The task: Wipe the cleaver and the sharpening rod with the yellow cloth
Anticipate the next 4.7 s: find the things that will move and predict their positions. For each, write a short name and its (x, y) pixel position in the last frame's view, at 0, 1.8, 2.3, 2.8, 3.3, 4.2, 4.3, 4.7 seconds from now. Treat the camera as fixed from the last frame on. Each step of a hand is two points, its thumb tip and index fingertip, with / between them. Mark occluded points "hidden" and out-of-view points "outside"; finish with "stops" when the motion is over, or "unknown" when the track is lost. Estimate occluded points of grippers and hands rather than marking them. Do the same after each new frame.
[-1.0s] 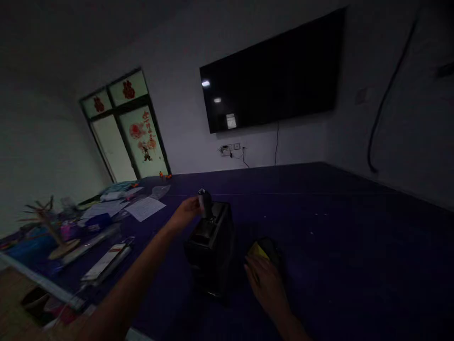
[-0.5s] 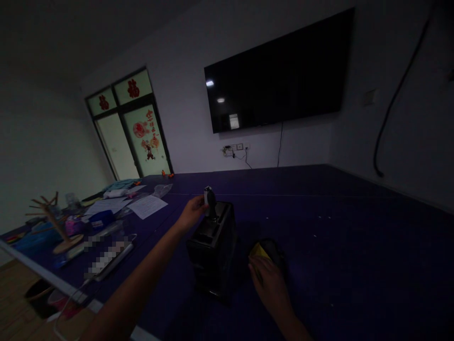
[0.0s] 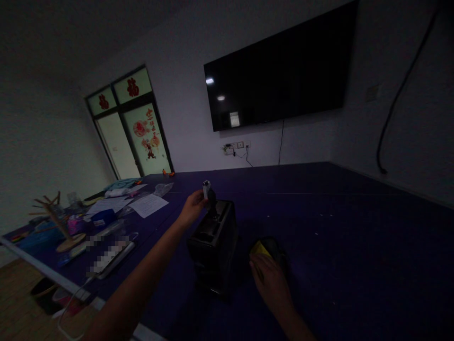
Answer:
steel cleaver: (207, 193) (289, 222) (299, 253) (291, 258) (291, 242) (297, 242) (300, 241) (303, 238)
black knife block with sharpening rod: (214, 248) (214, 248) (214, 248) (214, 248) (214, 247) (219, 220) (220, 218) (221, 214)
left hand: (210, 200)/(211, 195) outside outside outside (217, 279)/(189, 259) (226, 241)/(202, 228) (227, 236)/(204, 225) (231, 230)/(207, 219)

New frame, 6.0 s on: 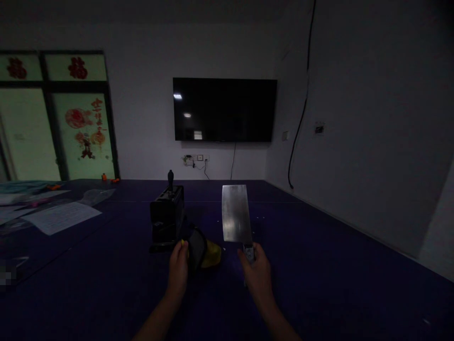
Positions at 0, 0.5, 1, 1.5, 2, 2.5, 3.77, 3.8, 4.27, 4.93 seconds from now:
steel cleaver: (238, 223) (237, 227) (234, 228) (222, 235) (207, 226) hidden (213, 243) (210, 245) (203, 251) (222, 226)
yellow and gray cloth: (202, 251) (179, 243) (177, 261) (189, 258) (197, 260) (182, 256) (183, 253) (181, 252) (165, 248) (209, 262)
left hand: (185, 241)/(189, 242) (198, 260)/(199, 255) (195, 253)/(196, 252) (207, 268)/(212, 259) (225, 284)/(219, 248) (216, 273)/(203, 240) (210, 260)/(201, 235) (207, 258)/(197, 234) (193, 251)/(179, 234) (231, 291)/(235, 257)
right hand: (240, 249)/(244, 249) (236, 251)/(238, 251) (235, 253)/(235, 251) (227, 262)/(224, 259) (224, 278)/(220, 254) unknown

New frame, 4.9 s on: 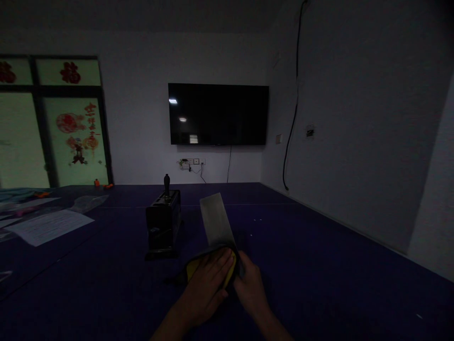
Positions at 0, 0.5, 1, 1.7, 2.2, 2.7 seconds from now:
steel cleaver: (219, 229) (221, 229) (202, 253) (214, 233) (222, 227) (226, 235)
yellow and gray cloth: (207, 266) (196, 259) (162, 255) (203, 266) (201, 263) (199, 260)
left hand: (230, 296)/(233, 260) (218, 277)/(212, 244) (194, 263)/(178, 239) (230, 296)/(229, 259) (225, 284)/(224, 253) (195, 256)/(201, 239)
right hand: (230, 267)/(225, 261) (227, 267)/(225, 262) (227, 282)/(217, 275) (234, 277)/(223, 262) (231, 266)/(228, 248) (227, 267)/(227, 257)

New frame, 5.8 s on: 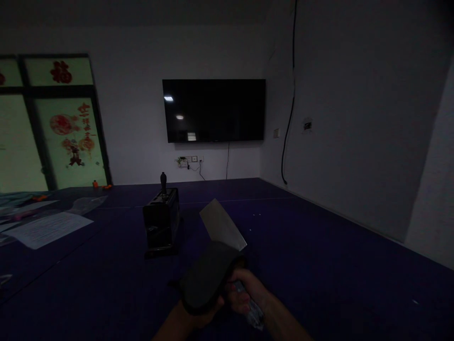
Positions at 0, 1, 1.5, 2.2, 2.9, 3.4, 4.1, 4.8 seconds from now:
steel cleaver: (226, 233) (212, 255) (218, 247) (227, 234) (223, 241) (225, 243) (220, 229) (206, 244)
yellow and gray cloth: (208, 275) (170, 250) (202, 270) (202, 265) (194, 259) (190, 259) (201, 252) (190, 250)
left hand: (215, 305)/(223, 282) (190, 256)/(190, 229) (215, 291)/(220, 270) (206, 283)/(208, 263) (209, 267)/(206, 242) (199, 263)/(200, 240) (220, 281)/(222, 255) (206, 265)/(204, 243)
right hand: (221, 278)/(232, 288) (222, 311)/(210, 293) unknown

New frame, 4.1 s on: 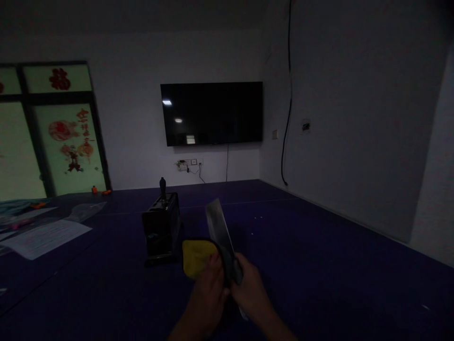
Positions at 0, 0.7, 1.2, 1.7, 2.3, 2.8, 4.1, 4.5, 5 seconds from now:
steel cleaver: (221, 235) (208, 251) (197, 263) (196, 261) (196, 253) (210, 238) (223, 233) stops
yellow and gray cloth: (202, 260) (191, 258) (168, 253) (171, 259) (191, 276) (204, 268) (199, 263) stops
left hand: (222, 290)/(224, 262) (208, 273)/(205, 250) (176, 269)/(178, 241) (186, 267)/(188, 246) (211, 285)/(218, 267) (226, 304)/(224, 261) (225, 288)/(220, 255) (216, 277)/(208, 249) (213, 277)/(204, 250)
right hand: (230, 278)/(224, 263) (228, 297)/(211, 271) (232, 298)/(210, 275) (232, 298)/(210, 275) (232, 287)/(213, 268) (239, 277)/(223, 255) (231, 269)/(227, 260) (232, 271)/(230, 269) (234, 272)/(231, 271)

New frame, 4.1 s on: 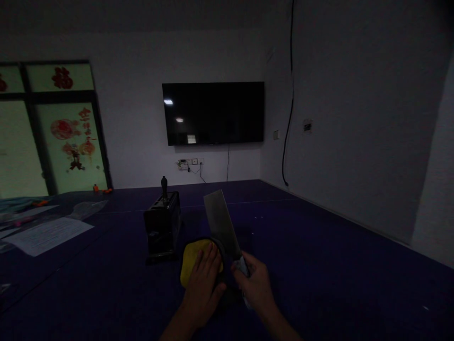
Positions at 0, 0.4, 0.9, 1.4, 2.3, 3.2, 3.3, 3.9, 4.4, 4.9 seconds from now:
steel cleaver: (225, 232) (225, 231) (225, 232) (223, 231) (223, 231) (224, 232) (224, 232) (229, 231) (234, 230) (233, 230)
yellow and gray cloth: (200, 261) (201, 261) (200, 261) (199, 260) (199, 259) (198, 259) (198, 259) (199, 262) (217, 279) (209, 280)
left hand: (226, 286)/(221, 253) (217, 275)/(209, 247) (214, 275)/(205, 248) (213, 276)/(205, 249) (213, 277)/(204, 251) (210, 267)/(209, 246) (211, 268)/(211, 247) (208, 269)/(212, 247) (205, 265)/(205, 250) (176, 239)/(144, 233)
right hand: (232, 267)/(228, 258) (234, 269)/(231, 267) (235, 270)/(232, 269) (235, 272)/(231, 269) (235, 275)/(231, 271) (235, 274)/(232, 271) (235, 274)/(232, 270) (237, 270)/(235, 267) (240, 264)/(239, 264) (239, 264)/(238, 263)

